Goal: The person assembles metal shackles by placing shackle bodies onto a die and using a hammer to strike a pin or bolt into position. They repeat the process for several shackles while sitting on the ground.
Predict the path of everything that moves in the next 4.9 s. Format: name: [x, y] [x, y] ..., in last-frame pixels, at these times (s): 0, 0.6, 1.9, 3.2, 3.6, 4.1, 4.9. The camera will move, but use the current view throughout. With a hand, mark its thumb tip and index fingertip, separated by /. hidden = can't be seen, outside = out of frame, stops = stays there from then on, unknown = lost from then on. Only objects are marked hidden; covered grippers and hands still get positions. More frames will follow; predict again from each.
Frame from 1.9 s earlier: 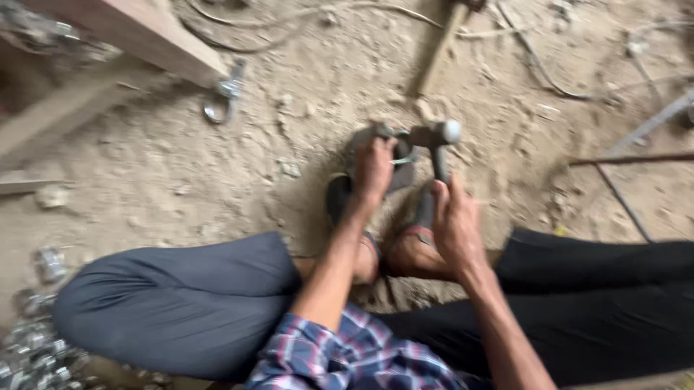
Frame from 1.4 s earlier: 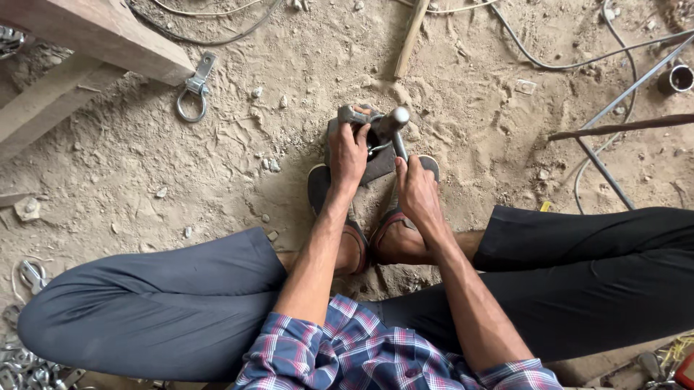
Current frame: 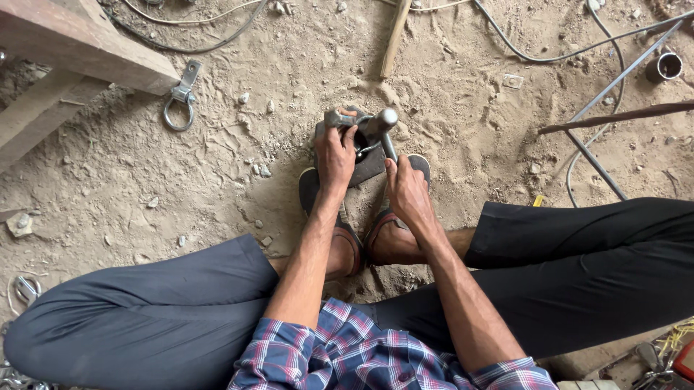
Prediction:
small steel hammer with metal handle: [387, 143] [390, 137] [397, 147] [359, 150] [381, 141] [388, 143] [426, 148]
steel bolt-shaped punch: [342, 120] [350, 120] [331, 125] hidden [336, 125] [310, 136] [326, 139]
left hand: [355, 122]/[350, 113] [357, 126]/[345, 108] [350, 128]/[342, 118] [352, 133]/[344, 120] [350, 132]/[337, 118] [328, 140]/[319, 133] [357, 148]/[329, 139]
right hand: [391, 164]/[394, 176] [391, 165]/[398, 172] [400, 167]/[405, 176] [365, 170]/[374, 168] [385, 172]/[398, 157] [390, 162]/[394, 175] [451, 138]/[420, 161]

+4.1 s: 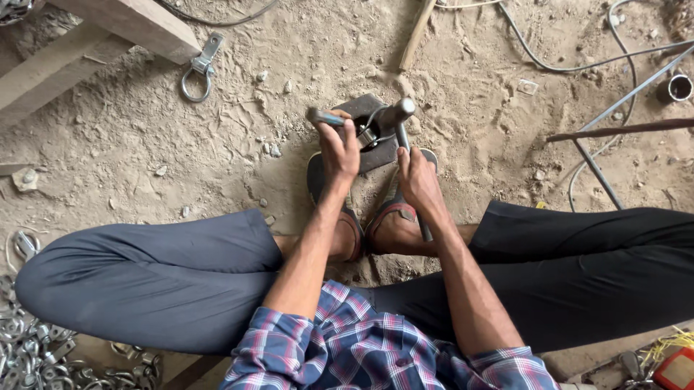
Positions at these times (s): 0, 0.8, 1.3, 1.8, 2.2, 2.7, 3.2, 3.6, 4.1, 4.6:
small steel hammer with metal handle: [401, 132] [438, 139] [428, 141] [407, 129] [402, 133] [407, 135] stops
steel bolt-shaped punch: [327, 118] [341, 125] [342, 122] [348, 118] [335, 116] [348, 122] [354, 107] [360, 102] stops
left hand: [345, 123]/[336, 115] [370, 136]/[344, 126] [366, 133]/[341, 121] [363, 136]/[338, 116] [348, 124]/[331, 107] [346, 128]/[336, 114] [371, 110]/[363, 102] [375, 107]/[370, 98] stops
right hand: [402, 150]/[404, 164] [464, 131]/[432, 151] [447, 134]/[421, 157] [411, 140]/[408, 163] [405, 144]/[403, 166] [411, 145]/[407, 166] stops

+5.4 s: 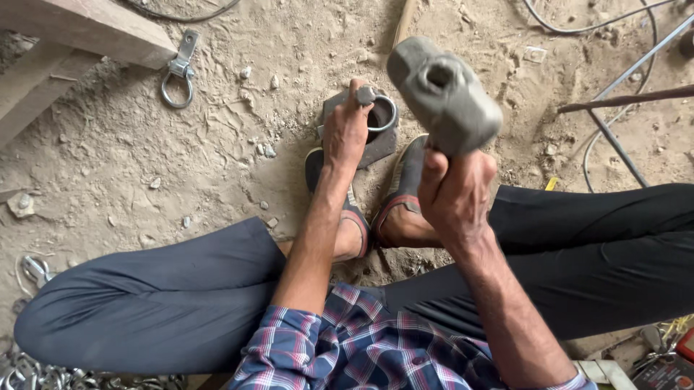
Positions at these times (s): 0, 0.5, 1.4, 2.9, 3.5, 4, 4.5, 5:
small steel hammer with metal handle: [450, 125] [406, 112] [400, 126] [376, 124] [402, 125] [399, 125] [402, 127] [405, 121]
steel bolt-shaped punch: [365, 99] [362, 98] [344, 98] hidden [345, 106] [347, 105] [353, 103] [355, 105]
left hand: [367, 98]/[363, 89] [363, 103]/[355, 82] [363, 103]/[354, 94] [365, 108]/[357, 96] [363, 107]/[353, 101] [368, 105]/[355, 99] [370, 104]/[360, 98] [370, 106]/[349, 89]
right hand: [432, 162]/[437, 151] [411, 143]/[416, 150] [401, 147]/[410, 150] [379, 150]/[396, 134] [401, 150]/[412, 148] [402, 151]/[407, 153] [402, 150]/[409, 151] [404, 151]/[415, 158]

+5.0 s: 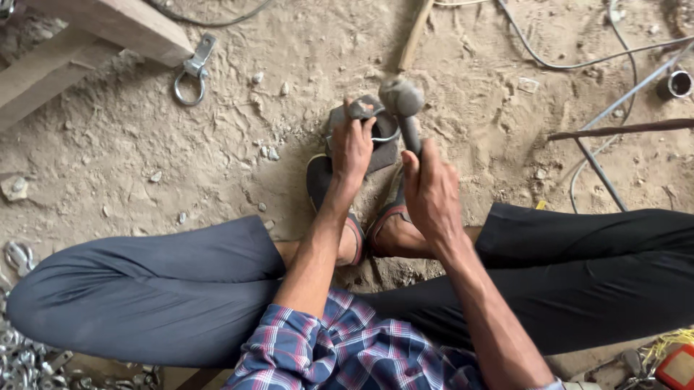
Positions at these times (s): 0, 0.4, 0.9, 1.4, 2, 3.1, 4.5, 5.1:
small steel hammer with metal handle: [409, 126] [360, 129] [421, 113] [426, 116] [426, 123] [434, 116] [409, 137] [409, 138]
steel bolt-shaped punch: [360, 112] [358, 114] [355, 118] [357, 147] [369, 113] [375, 107] [362, 108] [367, 108]
left hand: [374, 114]/[356, 96] [373, 122]/[366, 107] [369, 119]/[353, 104] [371, 141]/[360, 136] [385, 115]/[376, 107] [383, 116]/[371, 88] [381, 115]/[372, 103] [380, 116]/[366, 95]
right hand: [406, 154]/[415, 161] [365, 150]/[381, 148] [395, 128]/[417, 135] [403, 129]/[417, 131] [407, 130]/[413, 139] [431, 138]/[432, 146] [407, 159]/[416, 161] [408, 160]/[415, 163]

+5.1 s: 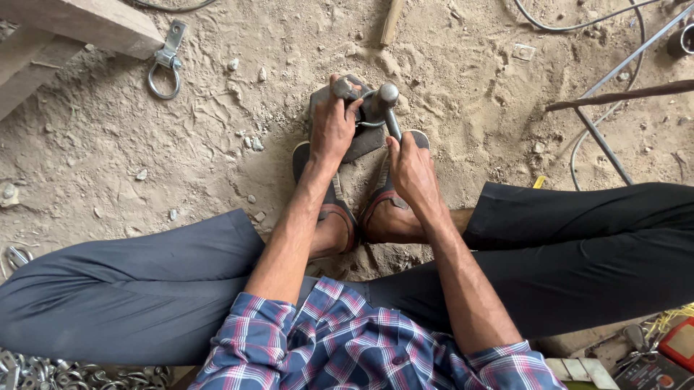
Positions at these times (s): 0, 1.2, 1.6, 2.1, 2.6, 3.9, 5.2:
small steel hammer with metal handle: [391, 121] [395, 130] [394, 127] [392, 129] [396, 127] [440, 123] [424, 140]
steel bolt-shaped punch: [346, 91] [338, 87] [335, 92] [345, 92] [353, 96] [359, 150] [355, 148]
left hand: [361, 99]/[344, 77] [358, 94]/[349, 84] [359, 100]/[348, 90] [365, 103]/[349, 83] [361, 102]/[346, 77] [337, 147]/[343, 138] [335, 140]/[338, 131]
right hand: [391, 144]/[400, 147] [395, 154]/[406, 157] [394, 152]/[403, 154] [394, 152]/[402, 155] [393, 148]/[400, 159] [439, 136]/[427, 152] [418, 157]/[428, 126]

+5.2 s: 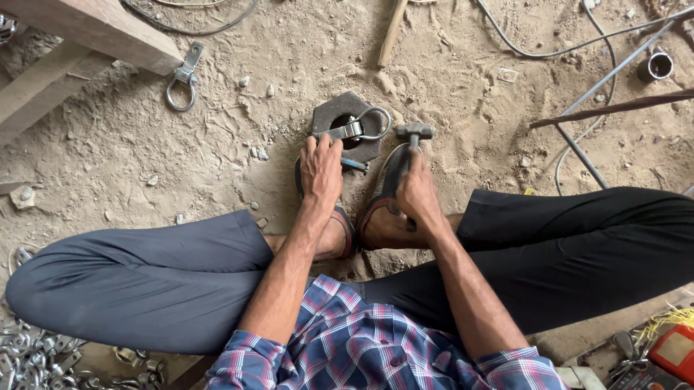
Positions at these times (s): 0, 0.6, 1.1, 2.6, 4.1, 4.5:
silver shackle with flat bracket: [358, 128] [362, 126] [382, 130] [325, 166] [339, 146] [327, 131]
left hand: [331, 153]/[334, 144] [358, 135]/[344, 117] [380, 151]/[368, 133] [326, 142]/[310, 150] [313, 141]/[318, 129] [311, 133]/[309, 123]
right hand: [407, 169]/[416, 142] [398, 176]/[410, 158] [397, 146]/[379, 143] [336, 176]/[328, 175] [332, 170]/[338, 152] [342, 149]/[341, 123]

